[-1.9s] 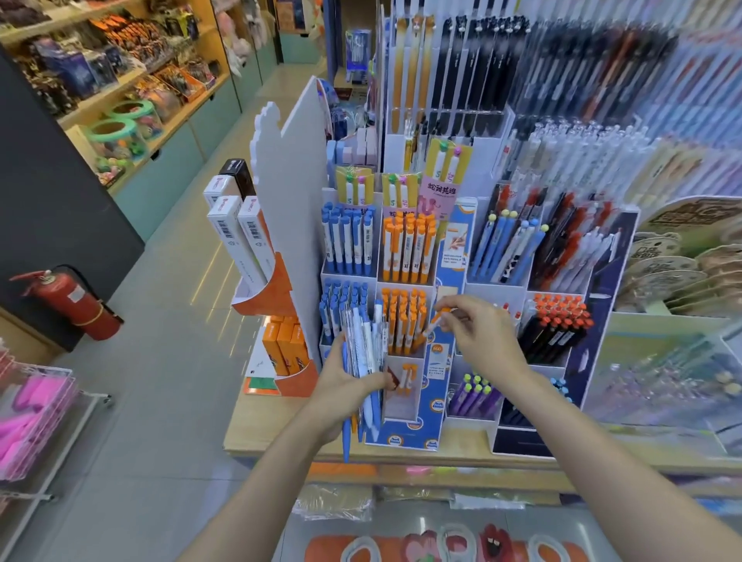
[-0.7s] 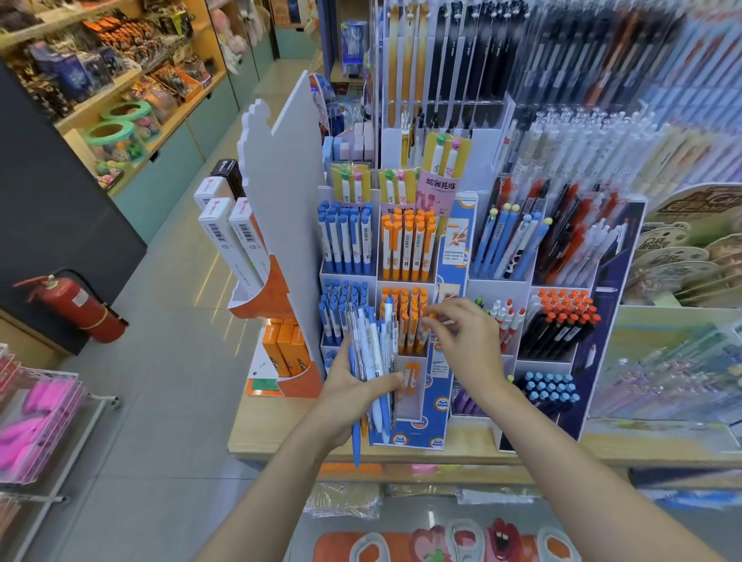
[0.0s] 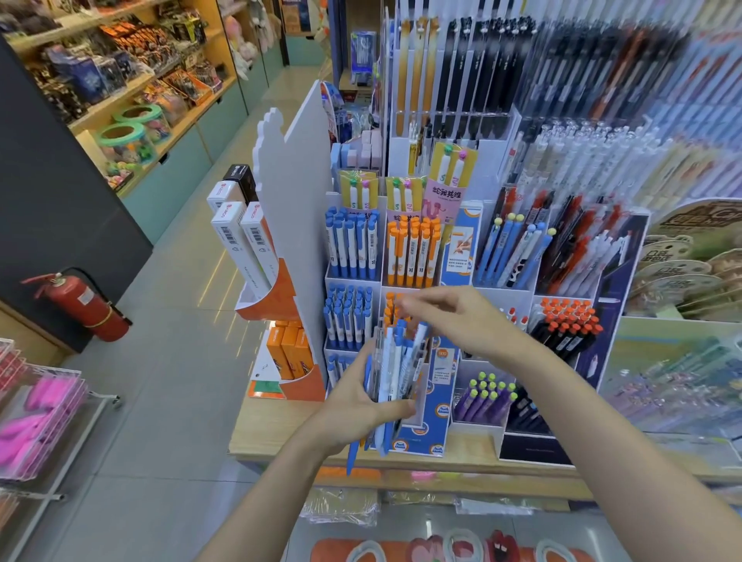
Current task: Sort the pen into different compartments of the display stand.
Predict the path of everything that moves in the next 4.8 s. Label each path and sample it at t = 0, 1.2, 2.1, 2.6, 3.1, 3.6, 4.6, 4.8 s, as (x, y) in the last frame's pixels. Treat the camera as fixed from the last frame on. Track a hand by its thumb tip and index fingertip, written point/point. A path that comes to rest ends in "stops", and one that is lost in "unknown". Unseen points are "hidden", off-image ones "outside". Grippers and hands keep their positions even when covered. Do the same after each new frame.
bunch of blue and white pens: (388, 385) (387, 406) (354, 405) (349, 407) (351, 402) (362, 399) (370, 407) (377, 411)
orange and white pen: hidden (408, 321) (422, 388) (418, 387) (419, 385) hidden hidden hidden
left hand: (415, 406)/(384, 335) (405, 434)/(400, 382) (379, 418)/(356, 369) (373, 420)/(359, 376) (375, 417)/(360, 371) (390, 422)/(365, 366) (388, 436)/(391, 395) (392, 441)/(394, 397)
right hand: (404, 299)/(390, 303) (406, 289)/(407, 279) (427, 385)/(425, 372) (423, 383)/(419, 370) (425, 389)/(421, 374) (421, 328)/(409, 333) (402, 302)/(394, 309) (394, 320)/(393, 315)

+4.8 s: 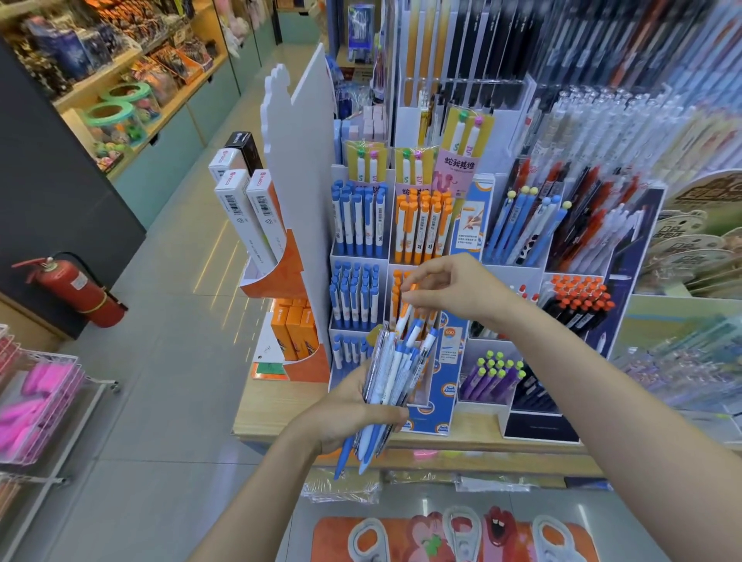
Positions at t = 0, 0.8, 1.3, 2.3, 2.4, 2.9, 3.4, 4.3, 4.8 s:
bunch of blue and white pens: (386, 389) (358, 379) (352, 387) (370, 392) (370, 392) (370, 388) (369, 382) (391, 378) (385, 390)
orange and white pen: (405, 317) (420, 362) (418, 370) hidden hidden hidden hidden hidden hidden
left hand: (403, 419)/(403, 375) (380, 399)/(369, 358) (374, 405)/(364, 357) (397, 414)/(387, 357) (395, 416)/(386, 353) (395, 410)/(395, 370) (399, 398)/(398, 361) (410, 399)/(384, 317) (416, 421)/(406, 363)
right hand: (405, 296)/(403, 291) (427, 357)/(420, 348) (425, 369)/(417, 358) (369, 325)/(382, 345) (374, 332)/(379, 350) (383, 338)/(378, 340) (390, 304)/(378, 322) (380, 291)/(379, 295) (389, 337)/(384, 341)

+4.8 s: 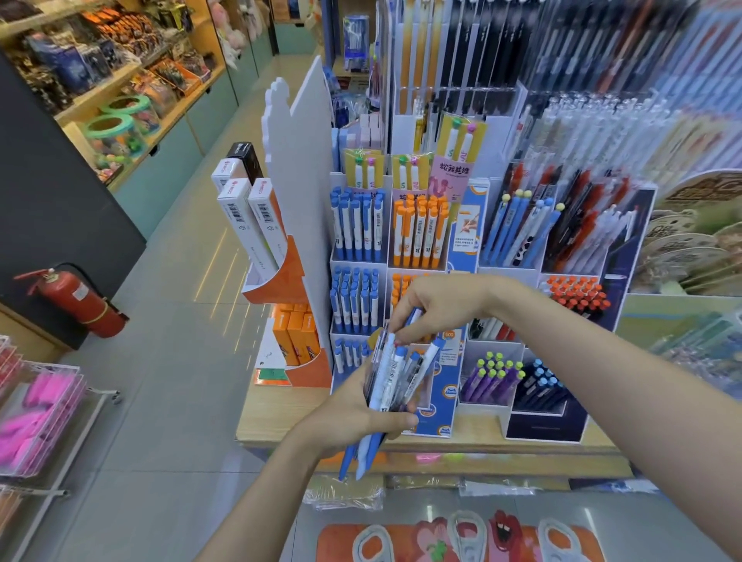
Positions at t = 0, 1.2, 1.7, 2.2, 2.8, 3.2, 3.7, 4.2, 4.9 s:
bunch of blue and white pens: (386, 392) (374, 393) (346, 392) (340, 403) (339, 402) (337, 414) (298, 440) (283, 428) (285, 431)
orange and white pen: hidden (398, 304) (423, 366) (413, 372) (407, 373) hidden hidden hidden hidden
blue and white pen: hidden hidden (353, 333) (347, 342) (346, 342) (355, 346) (372, 337) (356, 360) (358, 365)
blue and white pen: hidden hidden hidden hidden hidden hidden (322, 395) (301, 380) (304, 385)
left hand: (417, 422)/(406, 365) (398, 416)/(397, 379) (373, 403)/(367, 368) (369, 412)/(360, 373) (365, 413)/(356, 374) (364, 428)/(361, 388) (324, 449)/(319, 415) (311, 430)/(302, 397) (311, 435)/(305, 402)
right hand: (389, 339)/(384, 343) (409, 267)/(404, 257) (424, 350)/(423, 344) (416, 365)/(409, 354) (418, 369)/(404, 356) (378, 317)/(369, 335) (365, 326)/(370, 312) (348, 359)/(349, 344) (351, 360)/(357, 350)

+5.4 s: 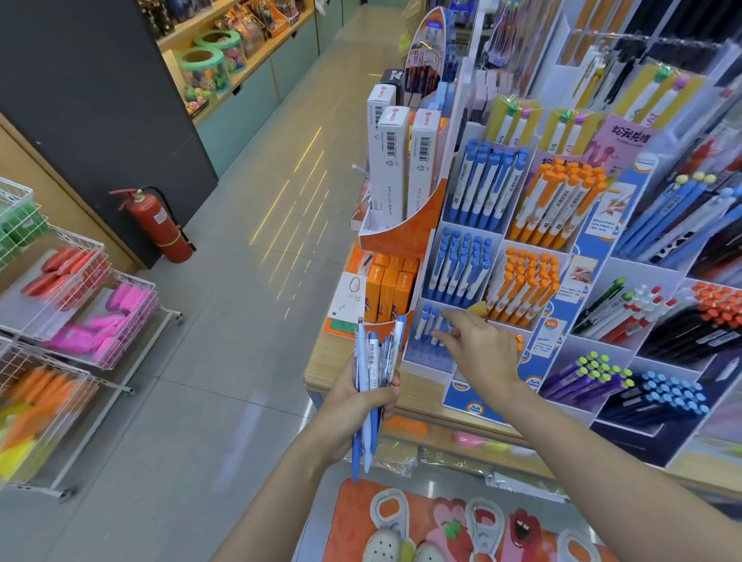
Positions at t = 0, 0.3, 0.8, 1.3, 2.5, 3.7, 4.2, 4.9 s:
bunch of blue and white pens: (370, 385) (377, 386) (382, 385) (368, 377) (337, 363) (371, 366) (346, 361) (345, 364)
blue and white pen: (395, 343) (403, 342) (418, 344) (453, 328) (432, 330) hidden hidden hidden
blue and white pen: hidden hidden hidden hidden hidden (394, 342) (457, 325) (424, 329)
left hand: (399, 394)/(394, 360) (405, 394)/(400, 362) (416, 394)/(411, 364) (399, 381)/(394, 349) (365, 374)/(369, 337) (401, 382)/(410, 354) (377, 365)/(375, 346) (376, 357)/(372, 338)
right hand: (438, 333)/(447, 317) (439, 322)/(445, 322) (419, 314)/(416, 315) (445, 317)/(456, 311) (429, 327)/(443, 321) (404, 321)/(403, 321) (468, 317)/(471, 307) (428, 329)/(432, 316)

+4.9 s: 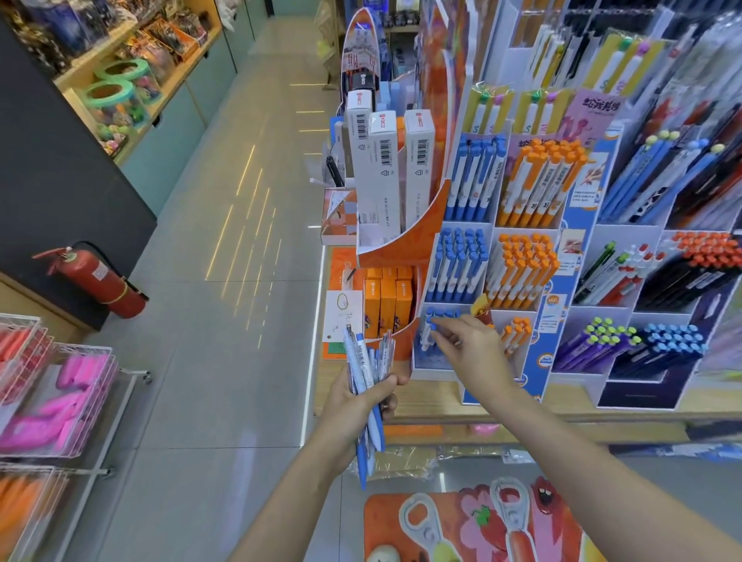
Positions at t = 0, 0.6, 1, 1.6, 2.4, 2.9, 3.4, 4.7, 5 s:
bunch of blue and white pens: (366, 392) (376, 394) (390, 395) (366, 396) (358, 403) (359, 403) (367, 397) (387, 399) (380, 401)
blue and white pen: hidden hidden (399, 363) (476, 327) (440, 333) (442, 337) (437, 338) hidden hidden
blue and white pen: hidden hidden hidden hidden hidden hidden hidden (404, 376) (423, 337)
left hand: (398, 377)/(387, 357) (408, 390)/(401, 366) (428, 390)/(418, 364) (401, 384)/(387, 371) (391, 389)/(378, 374) (392, 390)/(379, 374) (401, 384)/(386, 365) (426, 400)/(422, 372) (420, 405)/(420, 378)
right hand: (436, 332)/(437, 318) (427, 318)/(422, 306) (393, 346)/(393, 330) (488, 311)/(485, 303) (444, 322)/(452, 324) (447, 333)/(457, 337) (437, 329)/(445, 323) (407, 354)/(411, 349) (432, 295)/(427, 296)

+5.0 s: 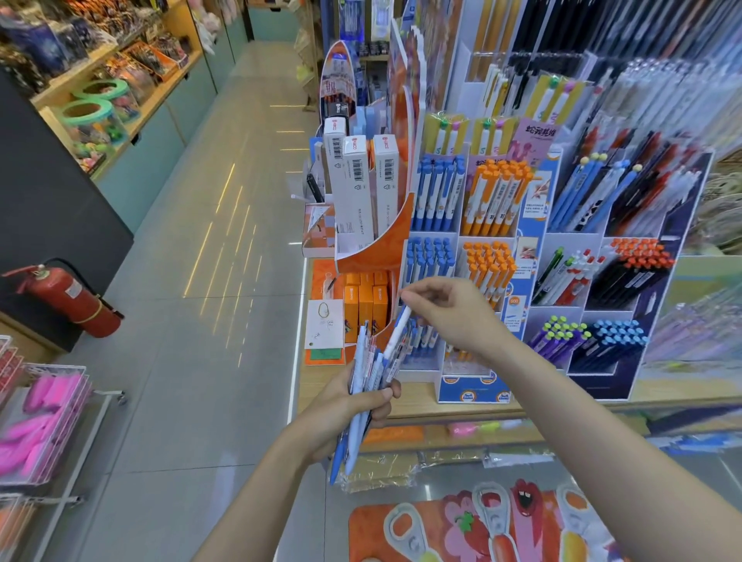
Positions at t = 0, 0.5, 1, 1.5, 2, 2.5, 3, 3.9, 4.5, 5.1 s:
bunch of blue and white pens: (359, 394) (357, 392) (348, 395) (351, 395) (361, 389) (359, 386) (360, 388) (357, 385) (378, 388) (366, 364)
blue and white pen: (397, 333) (445, 342) (428, 342) (420, 336) hidden hidden hidden hidden hidden hidden
blue and white pen: hidden hidden hidden hidden (373, 369) (375, 361) (449, 328) (429, 339) hidden hidden
left hand: (396, 394)/(395, 372) (384, 378)/(384, 373) (380, 381)/(377, 365) (382, 382)/(381, 365) (394, 388)/(392, 374) (393, 391)/(392, 366) (389, 373)/(384, 365) (385, 372)/(384, 359) (408, 395)/(414, 375) (386, 329)/(387, 339)
right hand: (403, 294)/(399, 296) (454, 327)/(451, 321) (439, 340)/(436, 334) (423, 336)/(420, 330) (372, 337)/(365, 342) (383, 329)/(380, 328) (456, 310)/(460, 307) (432, 337)/(433, 327) (398, 334)/(385, 334) (392, 387)/(390, 374)

